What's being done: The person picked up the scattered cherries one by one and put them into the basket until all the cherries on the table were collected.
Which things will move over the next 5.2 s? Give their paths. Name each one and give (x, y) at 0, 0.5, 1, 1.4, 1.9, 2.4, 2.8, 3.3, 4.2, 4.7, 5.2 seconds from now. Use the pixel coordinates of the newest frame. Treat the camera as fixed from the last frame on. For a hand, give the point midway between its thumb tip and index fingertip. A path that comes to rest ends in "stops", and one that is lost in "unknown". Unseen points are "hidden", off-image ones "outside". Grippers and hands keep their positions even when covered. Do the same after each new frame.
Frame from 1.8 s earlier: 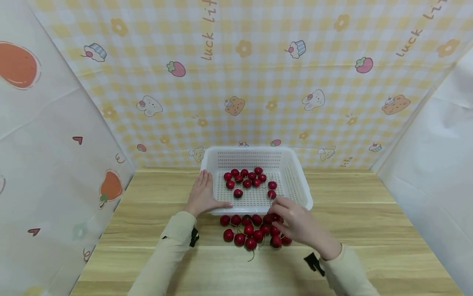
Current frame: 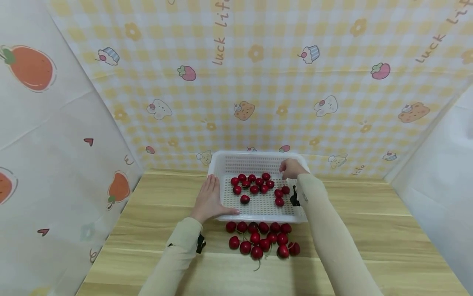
dark red cherry: (283, 252) (283, 252) (283, 252) (283, 252) (280, 253) (280, 257) (285, 256) (291, 249) (287, 164) (281, 170) (280, 174)
right hand: (280, 176) (277, 176) (276, 249) (278, 261) (276, 257) (274, 260) (280, 259) (287, 253) (282, 168) (280, 173) (279, 177)

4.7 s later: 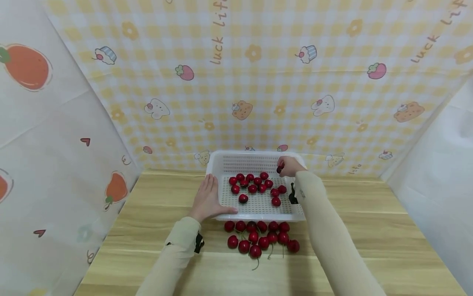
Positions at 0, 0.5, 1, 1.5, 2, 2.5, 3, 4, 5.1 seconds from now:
dark red cherry: (279, 169) (278, 174) (277, 184) stops
red cherry: (293, 246) (293, 246) (293, 246) (293, 246) (293, 246) (293, 246) (294, 247) (305, 243) (289, 159)
right hand: (278, 172) (277, 176) (271, 171) (273, 185) (291, 251) (293, 253) (291, 253) (302, 248) (286, 160)

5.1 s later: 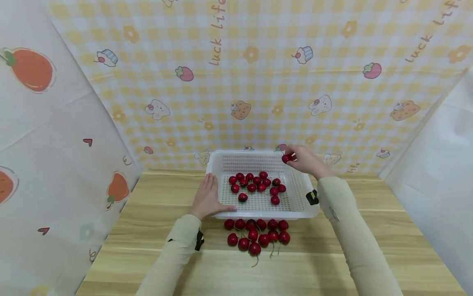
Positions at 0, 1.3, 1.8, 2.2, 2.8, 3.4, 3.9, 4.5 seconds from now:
red cherry: (287, 158) (280, 177) (285, 182) stops
red cherry: (284, 238) (284, 238) (284, 238) (284, 238) (284, 238) (284, 241) (284, 240) (292, 212)
right hand: (284, 159) (281, 178) (271, 164) (276, 193) (276, 245) (279, 245) (281, 244) (287, 215)

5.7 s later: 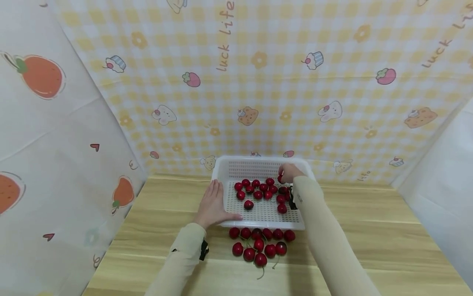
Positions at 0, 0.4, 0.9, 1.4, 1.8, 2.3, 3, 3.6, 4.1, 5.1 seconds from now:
red cherry: (281, 248) (281, 248) (281, 248) (281, 248) (281, 248) (280, 248) (282, 248) (299, 227) (297, 155) (280, 176)
right hand: (279, 178) (277, 179) (279, 170) (284, 243) (274, 261) (274, 258) (278, 252) (293, 230) (293, 157) (276, 183)

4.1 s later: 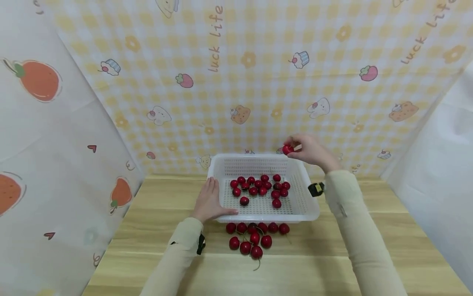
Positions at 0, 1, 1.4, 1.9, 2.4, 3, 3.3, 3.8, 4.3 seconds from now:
red cherry: (287, 150) (273, 172) (272, 178) stops
red cherry: (266, 241) (266, 241) (266, 241) (266, 241) (266, 242) (267, 243) (268, 246) (272, 242) (271, 182)
right hand: (284, 152) (270, 179) (263, 166) (263, 207) (257, 255) (261, 251) (262, 250) (264, 247) (262, 189)

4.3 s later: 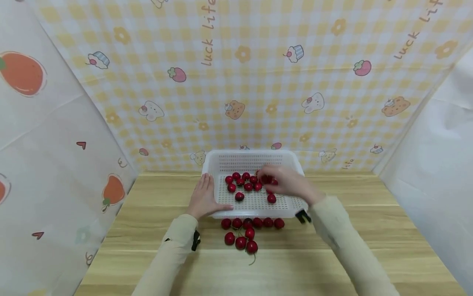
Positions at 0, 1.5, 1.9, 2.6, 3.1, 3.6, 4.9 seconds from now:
red cherry: (266, 178) (252, 173) (252, 173) (252, 173) (252, 173) (252, 173) hidden
red cherry: (251, 247) (251, 247) (251, 247) hidden hidden (250, 248) (238, 169)
right hand: (257, 185) (239, 158) (241, 203) (237, 263) (240, 264) (245, 265) (232, 177)

